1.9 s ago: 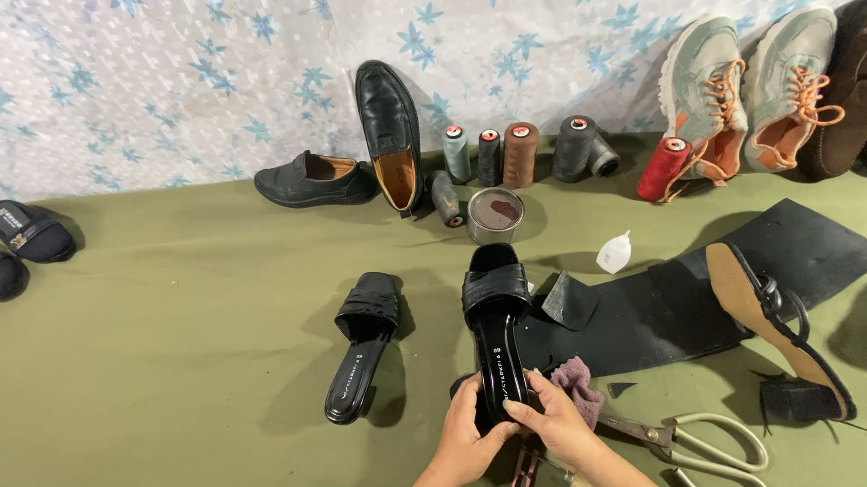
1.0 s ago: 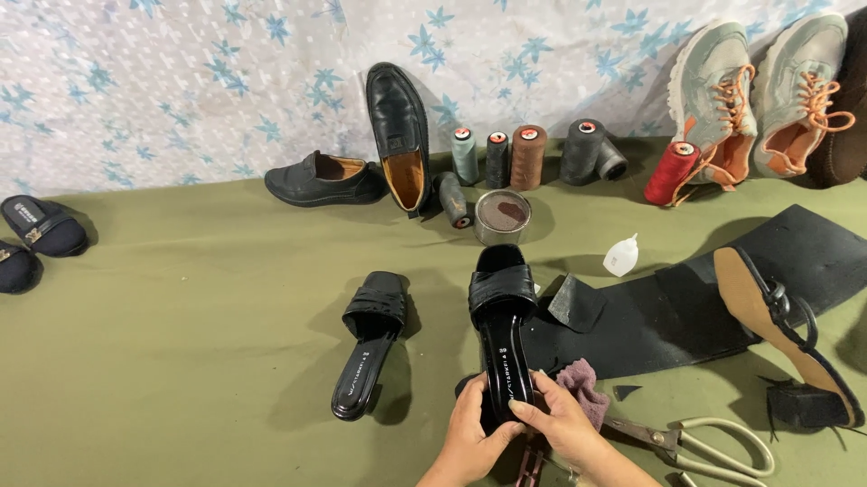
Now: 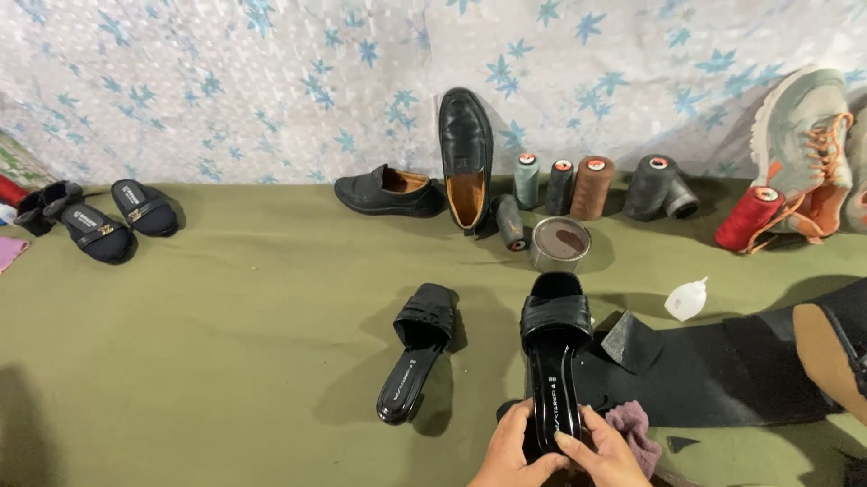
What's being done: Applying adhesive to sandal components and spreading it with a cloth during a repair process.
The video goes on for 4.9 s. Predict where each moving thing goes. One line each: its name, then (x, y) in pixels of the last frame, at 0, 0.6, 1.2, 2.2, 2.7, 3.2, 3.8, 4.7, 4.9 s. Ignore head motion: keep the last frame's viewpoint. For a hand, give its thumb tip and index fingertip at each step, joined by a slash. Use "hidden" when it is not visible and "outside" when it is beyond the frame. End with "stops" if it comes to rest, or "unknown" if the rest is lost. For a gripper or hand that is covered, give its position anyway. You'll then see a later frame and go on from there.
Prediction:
left hand: (565, 446)/(546, 401) (568, 447)/(547, 401) (565, 449)/(545, 400) (570, 446)/(544, 397) (544, 426)/(542, 399) (546, 424)/(542, 397) (567, 437)/(543, 395) (541, 424)/(544, 399) (549, 425)/(546, 401)

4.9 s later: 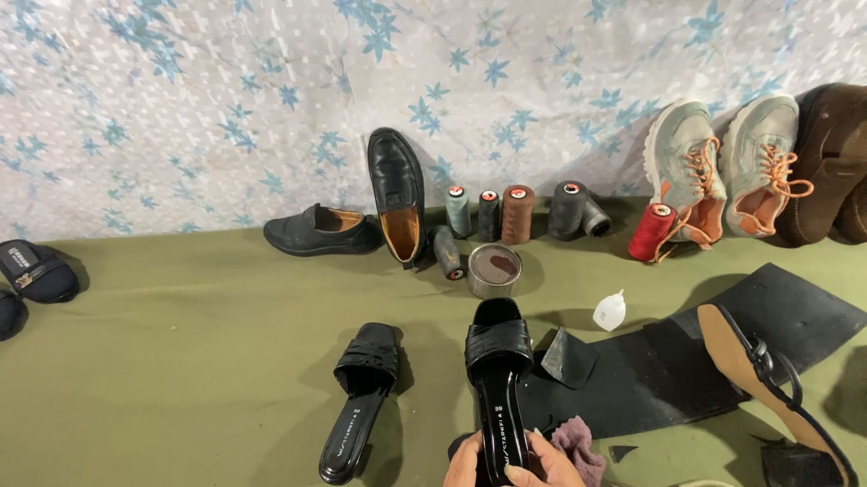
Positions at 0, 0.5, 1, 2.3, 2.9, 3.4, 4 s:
black patent heeled slide sandal: (499, 390) (500, 390) (502, 391) (506, 394) (502, 393) (519, 368) (507, 389)
left hand: (499, 458)/(495, 433) (520, 477)/(496, 427) (517, 478)/(496, 430) (487, 357)/(487, 352) outside/(468, 454) outside/(503, 409) outside/(506, 462)
right hand: (505, 458)/(496, 430) (509, 460)/(500, 431) (516, 463)/(507, 435) (516, 460)/(532, 431) (509, 464)/(505, 436) (563, 445)/(541, 410) (542, 447)/(498, 412)

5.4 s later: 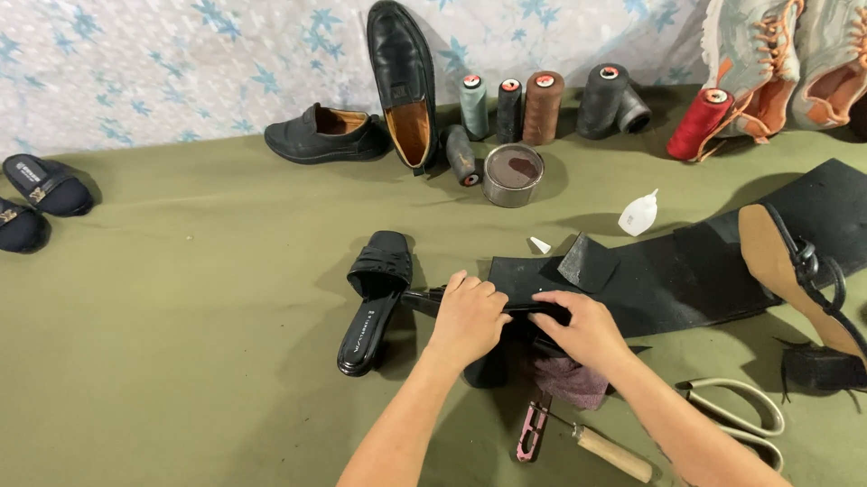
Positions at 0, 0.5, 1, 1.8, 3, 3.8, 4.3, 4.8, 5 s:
black patent heeled slide sandal: (493, 310) (489, 305) (489, 304) (495, 305) (446, 278) (486, 304) stops
small white glue bottle: (638, 214) (638, 214) (638, 214) (638, 214) (638, 214) (638, 214) (640, 214) (631, 255) (600, 316)
left hand: (507, 319)/(499, 305) (498, 312)/(498, 297) (500, 310)/(497, 297) (499, 313)/(497, 299) (438, 290)/(439, 280) (499, 302)/(488, 302) (493, 309)/(489, 294) (492, 317)/(487, 300) (485, 318)/(483, 309)
right hand: (533, 318)/(533, 297) (526, 312)/(521, 297) (524, 311)/(521, 296) (555, 307)/(559, 289) (581, 401)/(591, 397) (590, 384)/(586, 377) (622, 230)/(671, 201) (615, 262)/(633, 251) (588, 329)/(594, 301)

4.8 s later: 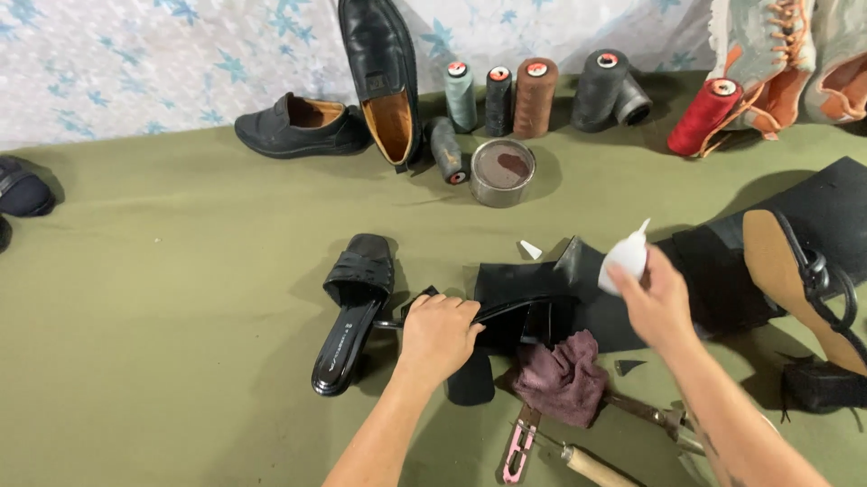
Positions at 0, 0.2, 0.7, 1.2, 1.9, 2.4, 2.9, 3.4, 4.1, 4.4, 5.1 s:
small white glue bottle: (625, 261) (590, 329) (554, 369) (539, 350) (516, 336) (508, 338) (516, 339) (518, 342) (517, 346) (509, 348) (544, 332)
left hand: (475, 328)/(472, 309) (469, 328)/(467, 319) (474, 334)/(469, 321) (465, 335)/(467, 318) (472, 339)/(471, 321) (474, 342)/(470, 326) (476, 344)/(470, 325) stops
right hand: (607, 270)/(627, 257) (576, 344)/(584, 311) (548, 385)/(555, 351) (528, 358)/(539, 327) (508, 345)/(513, 314) (504, 347)/(506, 317) (510, 344)/(514, 319) (514, 347)/(515, 323) (515, 349)/(512, 325) (503, 352)/(503, 328) (537, 338)/(539, 311)

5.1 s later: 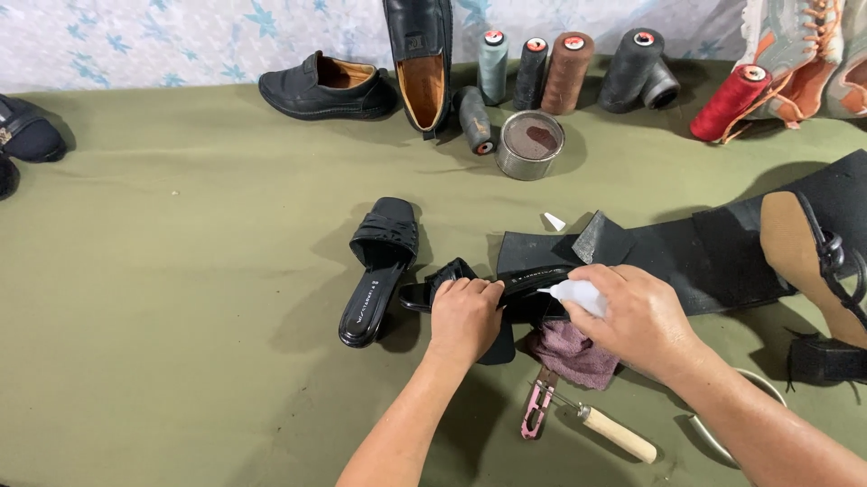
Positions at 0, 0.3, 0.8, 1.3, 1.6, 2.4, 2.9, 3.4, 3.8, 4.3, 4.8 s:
small white glue bottle: (577, 295) (576, 297) (572, 299) (703, 259) (722, 254) (672, 197) stops
left hand: (496, 305)/(498, 287) (496, 305)/(498, 287) (496, 309)/(497, 291) (484, 298)/(499, 291) (491, 281)/(515, 270) (514, 270)/(511, 285) (515, 271)/(510, 283) (509, 276)/(506, 282) (506, 278)/(508, 280) (504, 278)/(509, 281) (501, 281)/(500, 283)
right hand: (568, 302)/(571, 276) (566, 300)/(573, 277) (561, 302)/(565, 282) (731, 248)/(700, 241) (737, 252)/(723, 239) (657, 197)/(683, 191) (649, 203)/(712, 180) (541, 280)/(529, 262) stops

